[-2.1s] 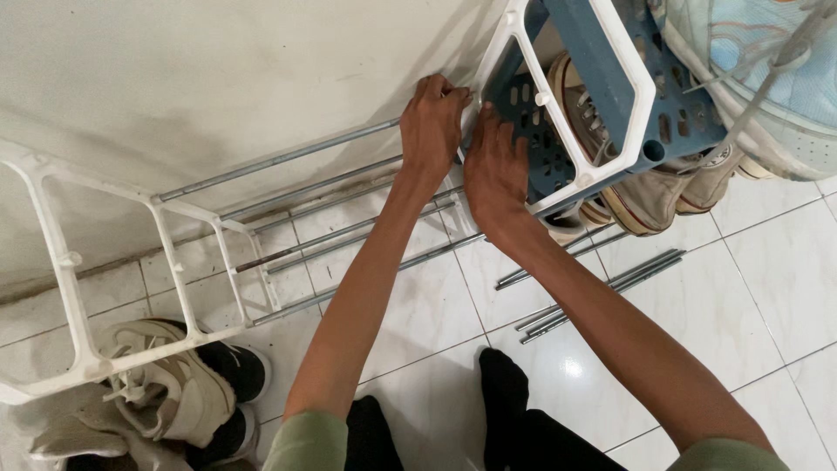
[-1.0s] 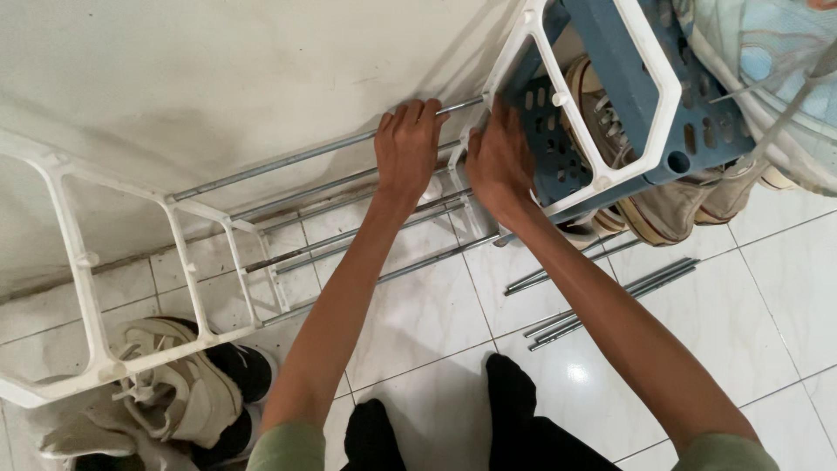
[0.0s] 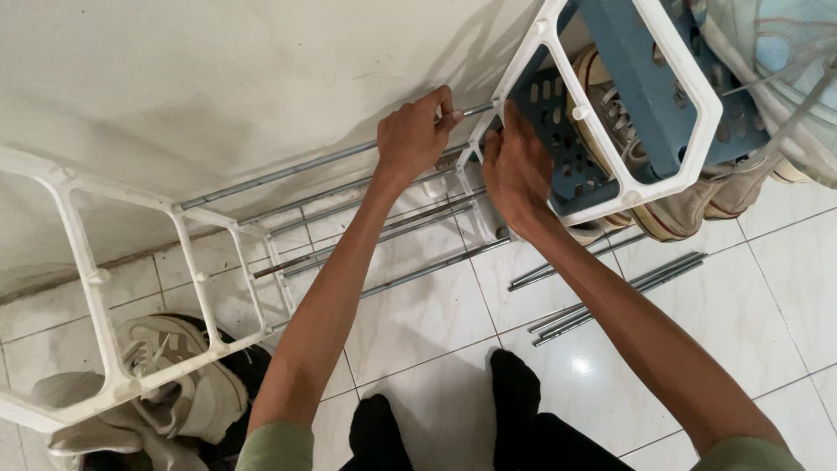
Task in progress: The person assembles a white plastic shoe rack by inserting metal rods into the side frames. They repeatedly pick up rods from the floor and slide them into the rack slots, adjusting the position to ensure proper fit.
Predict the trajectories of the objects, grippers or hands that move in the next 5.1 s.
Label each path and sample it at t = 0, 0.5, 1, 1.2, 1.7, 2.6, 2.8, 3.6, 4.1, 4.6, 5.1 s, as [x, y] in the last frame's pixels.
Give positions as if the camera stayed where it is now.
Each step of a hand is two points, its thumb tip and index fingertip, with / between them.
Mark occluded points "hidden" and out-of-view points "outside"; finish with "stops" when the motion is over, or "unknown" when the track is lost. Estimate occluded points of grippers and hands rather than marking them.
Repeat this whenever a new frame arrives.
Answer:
silver metal rod: [337, 156] [337, 153] [337, 157] [336, 159] [338, 161] [335, 163] [336, 163] [338, 163] [330, 167] stops
left hand: [462, 113]/[443, 122] [445, 121]/[435, 121] [447, 117]/[435, 120] [449, 116]/[433, 124] [447, 125]/[436, 117] [448, 113]/[430, 131] [450, 110]/[435, 137] [403, 145]/[397, 132] [303, 189]/[292, 179] [303, 182]/[300, 181] [309, 181]/[302, 176]
right hand: [493, 132]/[509, 99] [487, 137]/[511, 95] [490, 132]/[505, 97] [491, 129]/[504, 96] [486, 133]/[505, 97] [483, 137]/[505, 98] [482, 135]/[503, 95] [426, 151]/[422, 129] [327, 180]/[326, 166] [321, 172]/[345, 175] [318, 177]/[324, 169]

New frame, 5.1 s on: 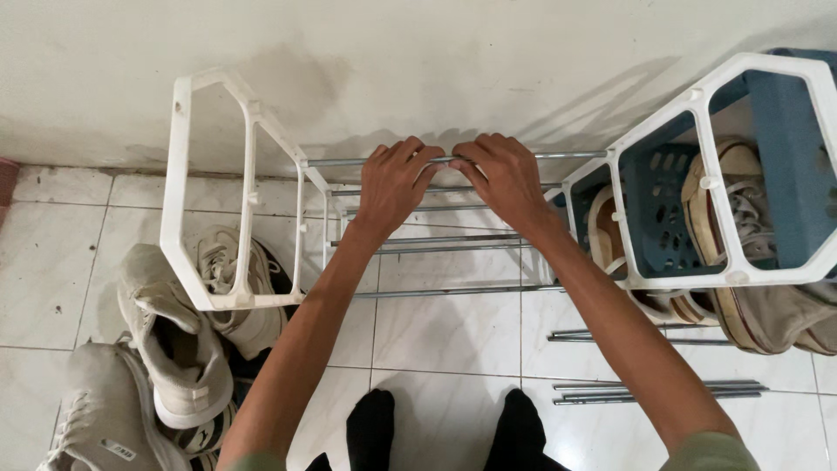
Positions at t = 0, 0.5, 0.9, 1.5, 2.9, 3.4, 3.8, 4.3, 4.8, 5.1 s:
silver metal rod: [456, 158] [454, 156] [450, 157] [465, 142] stops
left hand: [441, 162]/[437, 156] [439, 159]/[435, 154] [432, 153]/[433, 150] [449, 236]/[446, 187] [450, 218]/[452, 175] [490, 235]/[501, 195] [530, 285]/[551, 254] [583, 365]/[609, 344] [579, 368]/[599, 357] [583, 389]/[584, 380]
right hand: [450, 162]/[457, 157] [452, 156]/[455, 161] [447, 162]/[451, 162] [454, 243]/[472, 192] [453, 221]/[484, 177] [504, 241]/[525, 213] [539, 301]/[560, 277] [612, 387]/[624, 376] [640, 406]/[640, 398] [635, 398]/[633, 391]

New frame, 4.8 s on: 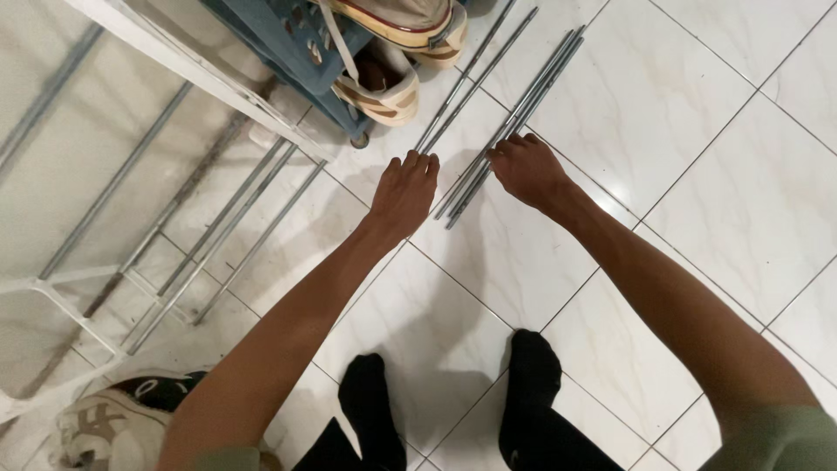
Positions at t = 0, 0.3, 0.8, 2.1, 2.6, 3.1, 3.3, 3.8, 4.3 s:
silver metal rod: [510, 126] [510, 126] [523, 114] [245, 197] [121, 245] [87, 222] [98, 195] [101, 192] [94, 199]
left hand: [418, 191]/[425, 165] [453, 198]/[447, 190] [442, 208]/[447, 193] [125, 286]/[118, 284] [22, 348]/outside [33, 345]/outside [51, 332]/[18, 306] [92, 328]/outside [80, 322]/outside
right hand: [496, 164]/[493, 157] [495, 159]/[490, 155] [492, 159]/[485, 155] [198, 242]/[181, 238] [57, 311]/[28, 308] [26, 312]/[10, 311] [20, 304]/[26, 287] [17, 285]/[27, 272] [9, 296]/[21, 284]

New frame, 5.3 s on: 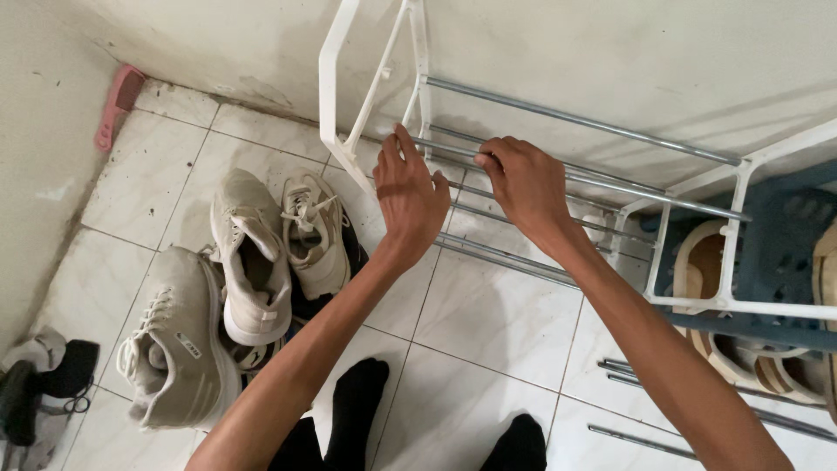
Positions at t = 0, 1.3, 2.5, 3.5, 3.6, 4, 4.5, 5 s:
left hand: [435, 177]/[398, 124] [431, 191]/[400, 128] [622, 200]/[646, 173] [677, 214]/[738, 212] [681, 214]/[739, 210] [691, 214]/[731, 211] [705, 218]/[732, 213] [695, 221]/[718, 213]
right hand: [479, 157]/[484, 160] [450, 148]/[449, 150] [667, 217]/[706, 202] [704, 264]/[753, 227] [704, 264]/[753, 226] [703, 263]/[753, 224] [687, 254]/[749, 227] [684, 255]/[742, 230]

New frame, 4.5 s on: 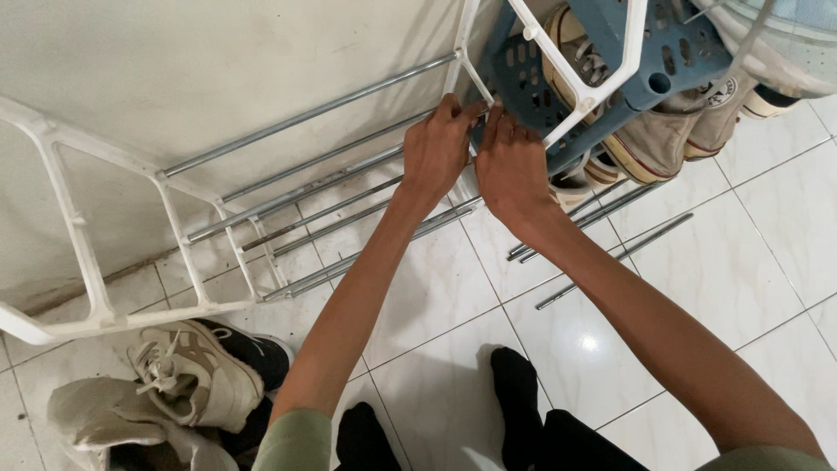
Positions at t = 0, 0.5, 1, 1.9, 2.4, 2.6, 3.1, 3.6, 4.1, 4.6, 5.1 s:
left hand: [470, 123]/[482, 105] [467, 130]/[475, 111] [476, 115]/[463, 125] [437, 137]/[421, 143] [437, 134]/[423, 140] [440, 130]/[425, 137] [448, 125]/[431, 148] [428, 142]/[418, 141] [411, 141]/[400, 146] [416, 137]/[408, 148] [453, 155]/[452, 155]
right hand: [485, 157]/[502, 105] [485, 158]/[504, 109] [489, 154]/[498, 103] [494, 127]/[493, 112] [483, 145]/[498, 102] [481, 146]/[498, 98] [477, 149]/[497, 102] [469, 148]/[503, 98] [475, 153]/[500, 103] [461, 153]/[488, 98] [467, 188]/[475, 144]

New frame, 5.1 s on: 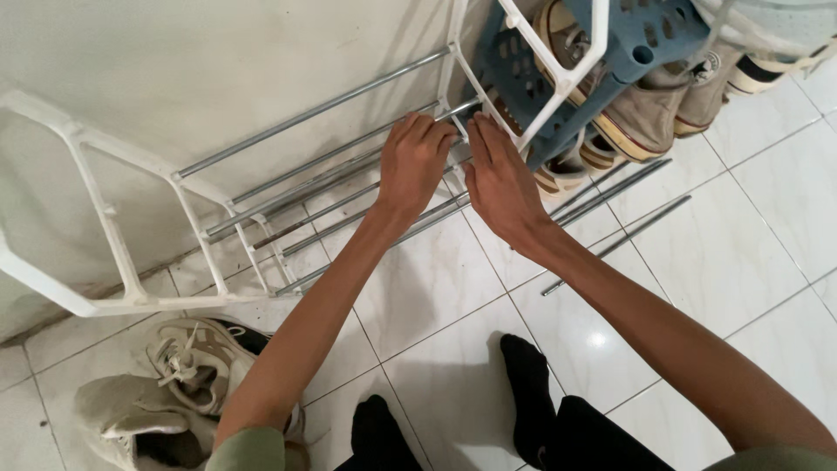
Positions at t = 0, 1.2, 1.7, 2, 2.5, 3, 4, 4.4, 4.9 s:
left hand: [452, 136]/[451, 137] [372, 157]/[372, 145] [342, 169]/[344, 158] [343, 170]/[343, 163] [348, 175]/[341, 160] [352, 167]/[341, 167] [430, 143]/[427, 125] [437, 130]/[432, 123] [442, 121]/[436, 119]
right hand: [468, 168]/[473, 125] [395, 158]/[384, 142] [364, 155]/[367, 151] [361, 152]/[367, 155] [361, 161]/[362, 149] [361, 159]/[366, 154] [452, 152]/[467, 98] [466, 155]/[480, 105] [466, 152]/[479, 106]

